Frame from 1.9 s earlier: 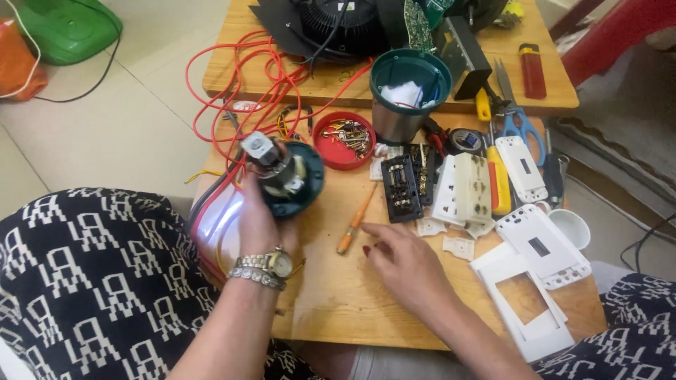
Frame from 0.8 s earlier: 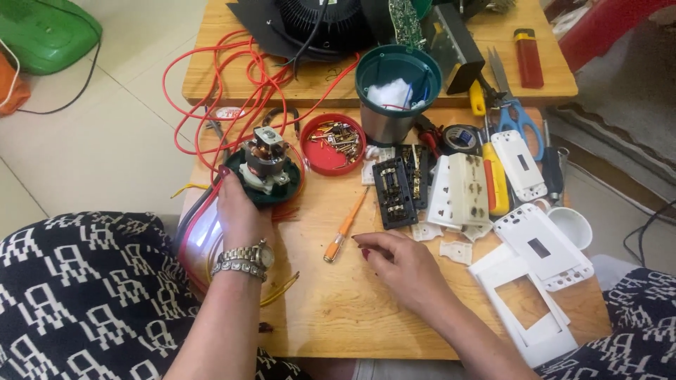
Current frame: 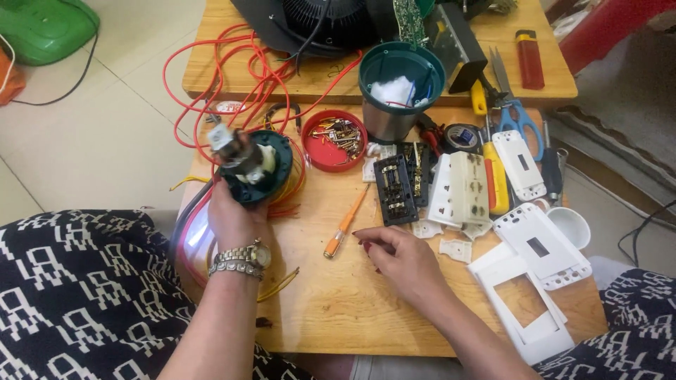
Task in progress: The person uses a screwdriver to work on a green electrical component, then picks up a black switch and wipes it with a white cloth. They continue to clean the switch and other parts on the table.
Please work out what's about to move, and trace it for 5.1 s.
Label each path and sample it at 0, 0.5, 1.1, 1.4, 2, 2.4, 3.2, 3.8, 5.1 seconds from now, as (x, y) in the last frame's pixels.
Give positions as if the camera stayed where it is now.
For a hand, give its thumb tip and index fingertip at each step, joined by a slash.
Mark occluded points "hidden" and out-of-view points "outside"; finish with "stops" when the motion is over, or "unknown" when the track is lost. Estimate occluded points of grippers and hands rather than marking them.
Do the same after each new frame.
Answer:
electric motor on round green base: (249, 164) (256, 165) (265, 169) (272, 166) stops
orange tester screwdriver: (344, 225) (344, 225) (344, 225) (344, 225) (344, 225) (345, 208) (291, 214) stops
black switch block with brass contacts: (394, 190) (394, 190) (394, 190) (394, 190) (394, 190) (394, 190) (392, 197) (338, 201) (327, 200)
small white cloth wad: (373, 150) (373, 150) (373, 150) (373, 150) (373, 150) (373, 150) (373, 150) (373, 150) (353, 177)
left hand: (221, 168)/(225, 168) (238, 169)/(219, 155) (231, 183)/(225, 163) (238, 186)/(235, 163) (310, 217)/(297, 198) (347, 222)/(336, 216) (367, 214)/(361, 199) (351, 209)/(324, 184) (343, 214)/(313, 183)
right hand: (373, 250)/(358, 238) (372, 252)/(357, 238) (373, 250)/(359, 237) (374, 247)/(359, 238) (374, 240)/(364, 237) (374, 245)/(367, 243) (405, 220)/(422, 200) (373, 213)/(376, 202) (364, 181)/(357, 175)

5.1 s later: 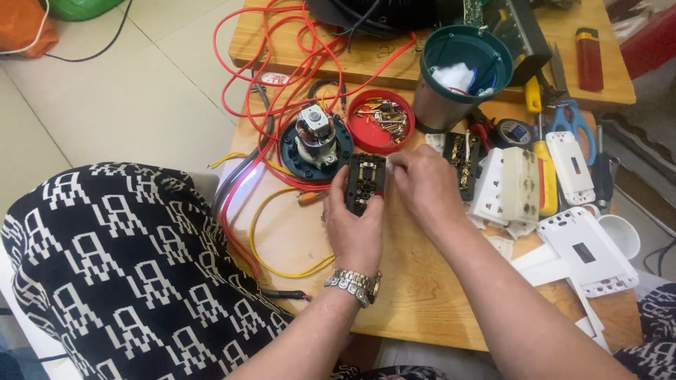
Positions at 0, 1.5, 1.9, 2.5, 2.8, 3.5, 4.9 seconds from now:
black switch block with brass contacts: (365, 184) (397, 204) stops
small white cloth wad: (391, 163) (421, 202) (418, 198) (416, 195) (415, 197) (417, 195) (407, 209)
left hand: (377, 199)/(348, 166) (394, 243)/(374, 195) (395, 243)/(374, 196) (394, 241)/(374, 197) stops
right hand: (395, 169)/(389, 163) (427, 210)/(422, 200) (426, 201)/(423, 193) (427, 200)/(421, 196) (423, 204)/(419, 202) (426, 199)/(423, 196) (411, 217)/(409, 219)

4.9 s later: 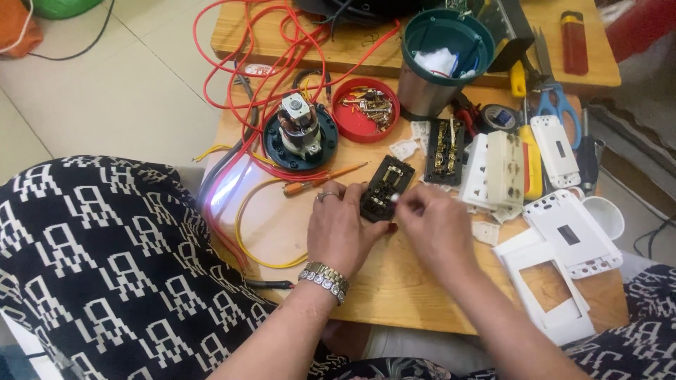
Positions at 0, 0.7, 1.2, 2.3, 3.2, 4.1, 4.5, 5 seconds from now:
black switch block with brass contacts: (387, 188) (386, 188) (386, 186) (387, 185) (399, 178) (393, 183) (389, 187) (389, 191)
small white cloth wad: (396, 197) (401, 192) (392, 205) (397, 203) (420, 198) (428, 197) (424, 195) (423, 190)
left hand: (390, 228)/(363, 190) (387, 227)/(362, 189) (390, 227)/(362, 187) (382, 226)/(366, 188) (387, 223)/(391, 179) (397, 221)/(396, 186) (402, 225)/(392, 191) (402, 224)/(402, 185)
right hand: (402, 206)/(400, 209) (407, 199)/(406, 200) (396, 214)/(398, 215) (404, 212)/(405, 209) (430, 207)/(428, 204) (438, 208)/(434, 196) (436, 201)/(429, 190) (431, 198)/(429, 193)

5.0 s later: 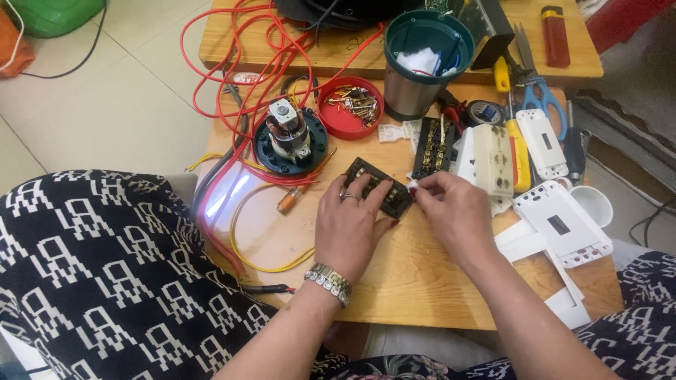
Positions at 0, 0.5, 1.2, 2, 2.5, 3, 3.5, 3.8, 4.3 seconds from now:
left hand: (393, 220)/(391, 181) (392, 216)/(384, 180) (384, 218)/(380, 183) (383, 219)/(378, 185) stops
right hand: (420, 193)/(418, 188) (421, 195)/(419, 188) (419, 196)/(412, 191) (416, 196)/(408, 190) (418, 202)/(409, 196) (416, 201)/(408, 195) stops

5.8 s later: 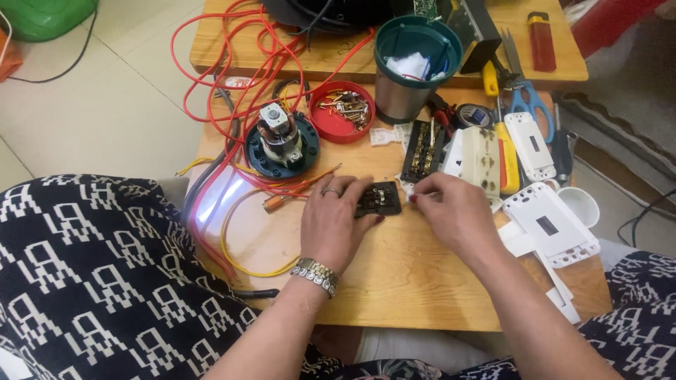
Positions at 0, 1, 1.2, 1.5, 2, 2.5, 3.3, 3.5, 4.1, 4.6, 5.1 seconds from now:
small white cloth wad: (409, 191) (399, 188) (396, 181) (403, 196) (394, 197) (393, 199) (394, 198) (383, 207) (397, 194) (388, 202) (401, 192)
left hand: (375, 219)/(370, 179) (378, 221)/(363, 183) (380, 221)/(362, 185) (390, 218)/(353, 187) (371, 226)/(352, 189) stops
right hand: (417, 202)/(413, 196) (411, 192)/(404, 189) (407, 186)/(402, 182) (410, 203)/(409, 196) (401, 206)/(400, 204) (404, 202)/(402, 201) (403, 203)/(401, 200) (389, 214)/(387, 209) (404, 201)/(404, 197) (394, 210)/(393, 206) (409, 197)/(409, 194)

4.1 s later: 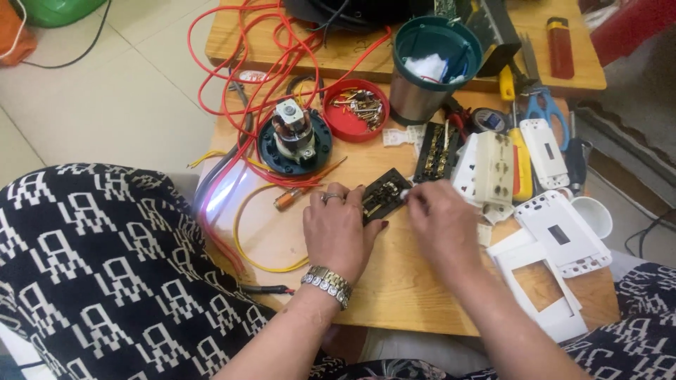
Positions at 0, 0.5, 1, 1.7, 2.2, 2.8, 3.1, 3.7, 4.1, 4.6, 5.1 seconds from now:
left hand: (378, 226)/(359, 191) (378, 226)/(359, 191) (379, 226)/(360, 191) (379, 229)/(360, 192) (374, 227)/(362, 189) (372, 226)/(362, 188) (371, 226)/(362, 189) (382, 231)/(354, 183) (376, 240)/(352, 193) (381, 237)/(359, 193) (384, 238)/(363, 196)
right hand: (411, 202)/(411, 198) (401, 210)/(401, 207) (417, 198)/(416, 195) (424, 201)/(423, 199) (421, 206)/(417, 200) (417, 187)/(407, 182) (420, 190)/(411, 185) (414, 213)/(415, 195) (413, 205)/(409, 192) (397, 208)/(395, 203) (400, 213)/(399, 209)

